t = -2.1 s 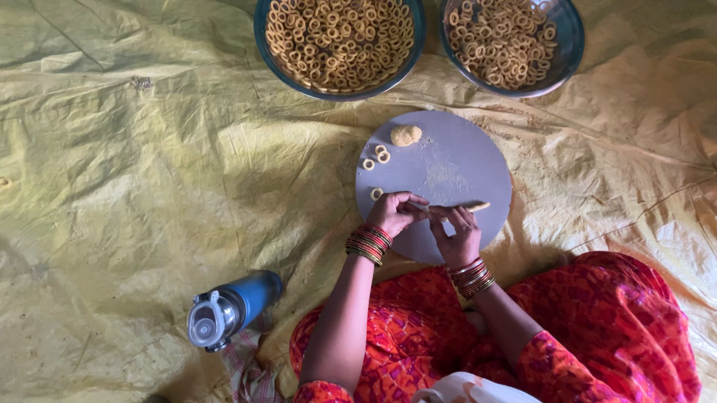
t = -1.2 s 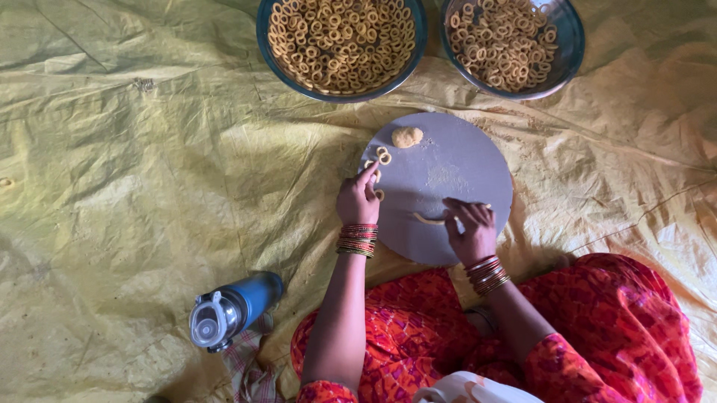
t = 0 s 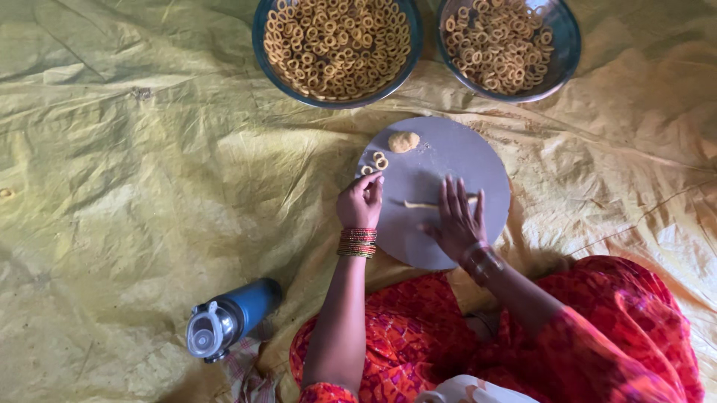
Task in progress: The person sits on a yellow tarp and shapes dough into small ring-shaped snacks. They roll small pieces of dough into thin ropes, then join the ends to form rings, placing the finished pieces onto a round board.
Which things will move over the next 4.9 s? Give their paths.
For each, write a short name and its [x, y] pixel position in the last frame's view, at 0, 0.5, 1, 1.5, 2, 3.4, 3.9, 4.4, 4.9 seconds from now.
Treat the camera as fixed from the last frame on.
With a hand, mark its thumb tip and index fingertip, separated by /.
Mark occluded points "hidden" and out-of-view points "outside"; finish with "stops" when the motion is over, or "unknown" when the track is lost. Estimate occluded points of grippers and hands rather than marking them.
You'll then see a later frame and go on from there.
thin dough rope: [441, 204] [444, 222] [444, 201] [442, 197] [445, 229] [443, 237] [444, 233] [444, 224] [445, 227]
left hand: [381, 178]/[379, 171] [403, 194]/[398, 186] [398, 189]/[395, 183] [399, 188]/[396, 182] [391, 182]/[390, 174] stops
right hand: [418, 225]/[445, 180] [428, 265]/[448, 214] [408, 223]/[433, 176] [404, 214]/[428, 170] [408, 281]/[423, 231] [393, 291]/[402, 239] [385, 286]/[400, 234] [381, 265]/[400, 215] [397, 247]/[419, 202]

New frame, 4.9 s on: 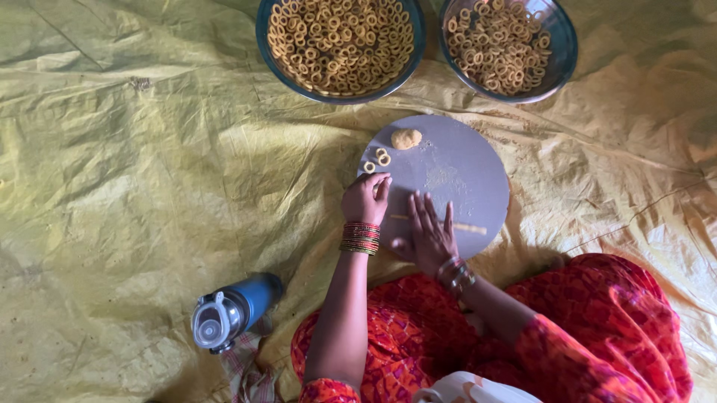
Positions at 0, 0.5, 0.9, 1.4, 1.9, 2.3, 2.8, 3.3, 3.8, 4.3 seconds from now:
thin dough rope: [439, 223] [432, 240] [438, 243] [431, 213] [433, 217] [437, 219] [440, 222] [433, 224] [439, 227] [441, 228]
small dough ring: hidden hidden hidden hidden hidden hidden [418, 201] [412, 211] [407, 215] [405, 197]
left hand: [389, 178]/[387, 175] [390, 179]/[388, 175] [390, 179]/[388, 175] [392, 189]/[392, 183] [396, 202]/[397, 202] [413, 208]/[411, 201] [411, 201]/[415, 196] [415, 213]/[421, 204] [417, 222]/[421, 208] [405, 192]/[408, 184]
right hand: [392, 243]/[413, 198] [397, 266]/[405, 219] [392, 271]/[400, 223] [397, 217]/[420, 175] [421, 258]/[439, 217] [430, 228]/[432, 211] [424, 220]/[430, 208] [418, 225]/[420, 222] [421, 224]/[422, 218] [428, 224]/[424, 214]

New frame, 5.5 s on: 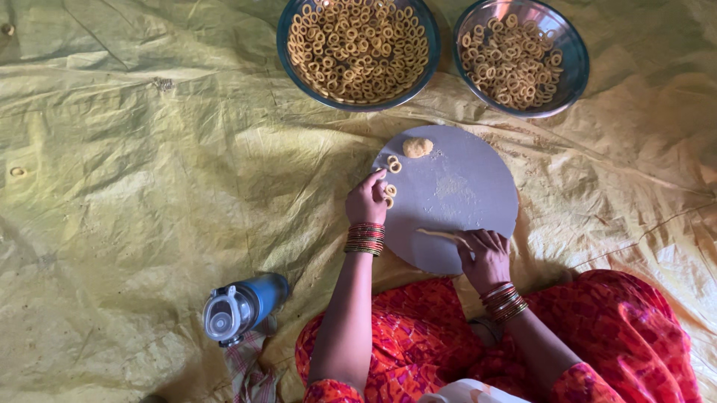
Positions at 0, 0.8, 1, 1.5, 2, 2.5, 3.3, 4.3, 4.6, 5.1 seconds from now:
thin dough rope: [450, 236] [453, 220] [447, 240] [454, 214] [453, 213] [446, 227] [452, 210] [446, 228] [451, 214] [451, 207]
right hand: [462, 244]/[459, 235] [401, 230]/[427, 190] [405, 279]/[418, 232] [427, 219]/[459, 179] [432, 214]/[464, 179] [423, 251]/[449, 214] [433, 209]/[473, 178] [404, 252]/[434, 210] [406, 228]/[434, 188] [399, 217]/[425, 178]

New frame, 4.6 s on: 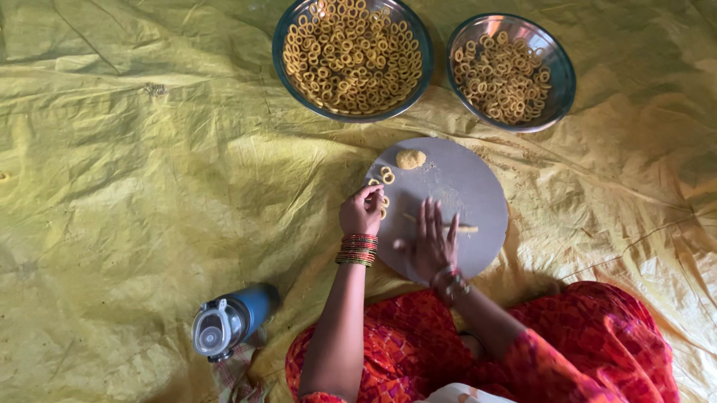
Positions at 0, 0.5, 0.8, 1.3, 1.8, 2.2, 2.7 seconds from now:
thin dough rope: [441, 226] [442, 219] [438, 239] [438, 242] [422, 245] [425, 233] [423, 235]
left hand: [381, 190]/[382, 185] [383, 190]/[382, 185] [383, 190]/[383, 185] [392, 196]/[389, 192] [396, 234]/[395, 228] [415, 228]/[411, 220] [419, 228]/[423, 222]
right hand: [397, 240]/[425, 200] [390, 229]/[416, 190] [380, 259]/[404, 215] [386, 275]/[399, 231] [426, 258]/[430, 239] [438, 247]/[436, 237] [426, 243]/[427, 234]

